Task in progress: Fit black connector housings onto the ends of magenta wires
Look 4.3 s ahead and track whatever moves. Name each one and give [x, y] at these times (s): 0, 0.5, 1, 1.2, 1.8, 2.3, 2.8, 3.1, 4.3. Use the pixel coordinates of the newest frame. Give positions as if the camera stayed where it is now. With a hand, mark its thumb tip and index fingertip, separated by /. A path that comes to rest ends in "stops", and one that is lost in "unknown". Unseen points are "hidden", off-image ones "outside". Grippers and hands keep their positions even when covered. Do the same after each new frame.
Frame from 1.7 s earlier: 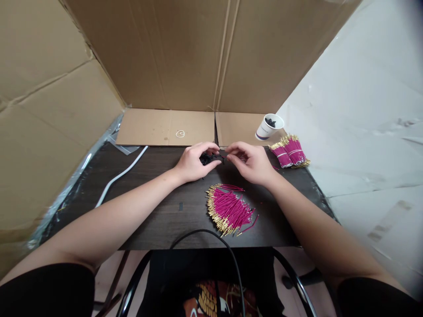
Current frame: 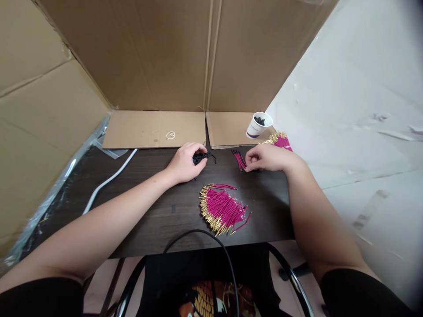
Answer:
magenta wire with gold terminal: hidden hidden hidden hidden hidden hidden [223, 185] [223, 185] [221, 150]
left hand: [204, 160]/[205, 155] [206, 163]/[209, 158] [210, 166]/[216, 162] [210, 166]/[216, 161] [209, 165]/[218, 160] [210, 167]/[212, 166] [209, 165]/[208, 167] [209, 163]/[207, 166] [204, 152]/[207, 150]
right hand: [243, 172]/[254, 169] [236, 170]/[248, 166] [245, 160]/[248, 162] [243, 160]/[248, 162] [242, 158]/[246, 162] [233, 166]/[237, 165] [226, 183]/[226, 186] [222, 180]/[224, 183] [220, 153]/[216, 154]

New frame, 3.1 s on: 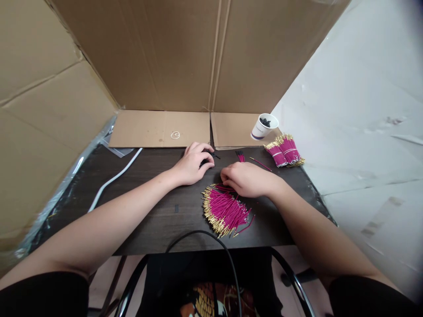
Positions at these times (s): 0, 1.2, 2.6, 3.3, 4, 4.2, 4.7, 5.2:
magenta wire with gold terminal: [226, 187] [226, 151] [224, 153] [224, 154] [224, 152] [226, 151] [254, 146] [251, 155]
black connector housing: hidden [212, 151] [215, 153] [215, 154] [216, 152] [217, 150] [246, 146] [244, 151]
left hand: [213, 164]/[211, 166] [209, 152]/[211, 151] [211, 157]/[215, 153] [211, 157]/[213, 155] [212, 157]/[214, 154] [211, 158]/[212, 150] [212, 161]/[215, 150] [213, 164]/[214, 161]
right hand: [226, 181]/[228, 184] [224, 154]/[220, 154] [221, 155]/[219, 154] [220, 156]/[218, 155] [221, 155]/[219, 154] [222, 154]/[220, 153] [257, 147]/[255, 145] [254, 159]/[251, 156]

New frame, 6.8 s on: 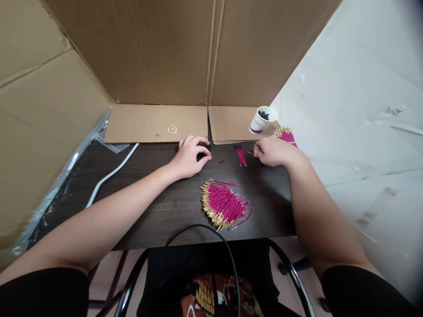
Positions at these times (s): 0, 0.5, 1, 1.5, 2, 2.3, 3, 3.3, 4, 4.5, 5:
magenta wire with gold terminal: [256, 155] [241, 148] [217, 178] [219, 178] [223, 145] [223, 145] [221, 147] [220, 148] [220, 146] [221, 146] [249, 134]
black connector housing: hidden [209, 148] [210, 148] [212, 152] [211, 146] [211, 146] [213, 148] [213, 149] [213, 147] [213, 148] [240, 134]
left hand: [210, 157]/[209, 160] [208, 148]/[208, 150] [209, 150]/[212, 146] [211, 153]/[210, 152] [208, 148]/[209, 147] [208, 148]/[209, 148] [210, 151]/[211, 150] [210, 152]/[212, 150] [211, 152]/[212, 151] [211, 152]/[212, 151] [207, 154]/[208, 150]
right hand: [259, 155]/[258, 159] [243, 147]/[238, 145] [226, 166]/[218, 167] [222, 176]/[221, 179] [228, 146]/[226, 149] [229, 145]/[227, 148] [224, 148]/[222, 150] [223, 148]/[221, 150] [222, 147]/[222, 149] [223, 146]/[223, 149] [253, 133]/[252, 136]

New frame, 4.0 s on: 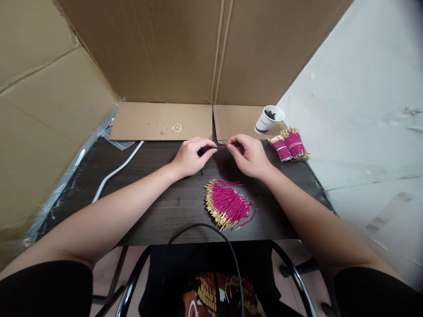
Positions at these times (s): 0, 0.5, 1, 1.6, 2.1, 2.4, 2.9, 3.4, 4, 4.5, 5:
magenta wire with gold terminal: [225, 145] [225, 145] [255, 133] [255, 154] [253, 157] [250, 157] hidden hidden hidden hidden hidden
magenta wire with gold terminal: hidden hidden hidden hidden hidden hidden hidden [220, 184] [209, 181] [220, 144] [230, 138]
black connector housing: [217, 146] [217, 146] [245, 133] [250, 148] [249, 148] [247, 148] hidden hidden hidden hidden hidden
black connector housing: hidden hidden hidden hidden hidden hidden hidden hidden [213, 146] [209, 138] [213, 140]
left hand: [216, 150]/[217, 150] [215, 151]/[216, 150] [211, 153]/[212, 149] [211, 154]/[212, 151] [218, 156]/[220, 154] [219, 163]/[229, 160] [218, 165]/[229, 163] [216, 162]/[216, 162] [210, 146]/[211, 148] [207, 141]/[209, 137] [211, 143]/[213, 141]
right hand: [227, 146]/[226, 148] [228, 145]/[227, 148] [259, 133]/[257, 135] [255, 153]/[258, 155] [254, 157]/[256, 161] [250, 156]/[256, 162] [241, 156]/[247, 158] [222, 188]/[219, 188] [221, 180]/[223, 183] [227, 144]/[221, 144] [238, 135]/[232, 136]

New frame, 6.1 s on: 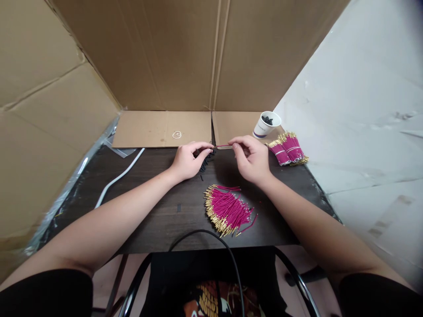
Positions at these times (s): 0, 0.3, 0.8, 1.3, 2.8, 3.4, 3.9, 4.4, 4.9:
magenta wire with gold terminal: [226, 145] [226, 146] [225, 147] [224, 147] [224, 147] [226, 147] [242, 136] [254, 143] [259, 160]
black connector housing: [213, 147] [214, 147] [215, 148] [215, 148] [215, 148] [216, 148] [230, 139] [245, 147] [256, 152]
right hand: [234, 144]/[228, 145] [233, 145]/[226, 147] [227, 148]/[224, 149] [226, 148]/[224, 150] [228, 147]/[225, 149] [229, 147]/[226, 149] [246, 136]/[244, 137] [262, 142]/[259, 143] [254, 161]/[266, 163]

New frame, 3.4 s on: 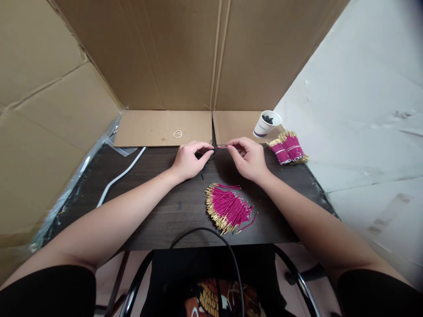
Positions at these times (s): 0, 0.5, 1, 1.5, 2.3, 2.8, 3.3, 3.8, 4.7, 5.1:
magenta wire with gold terminal: [227, 146] [242, 135] [255, 142] [259, 158] [250, 161] hidden hidden hidden hidden hidden
magenta wire with gold terminal: hidden hidden hidden hidden hidden hidden [224, 183] [227, 154] [226, 149] [225, 149]
black connector housing: [217, 147] [231, 138] [245, 146] [256, 151] [247, 151] hidden hidden hidden hidden hidden
left hand: [212, 151]/[213, 150] [211, 155]/[212, 149] [209, 156]/[211, 150] [210, 156]/[211, 152] [211, 159]/[211, 158] [211, 158]/[211, 159] [211, 157]/[210, 159] [208, 149]/[209, 151] [210, 149]/[213, 148] [211, 149]/[214, 149]
right hand: [229, 146]/[226, 148] [246, 135]/[244, 136] [262, 141]/[260, 142] [255, 160]/[266, 162] [253, 161]/[257, 167] [241, 167]/[243, 167] [226, 182]/[229, 184] [224, 156]/[222, 156] [228, 149]/[224, 152] [227, 150]/[224, 152]

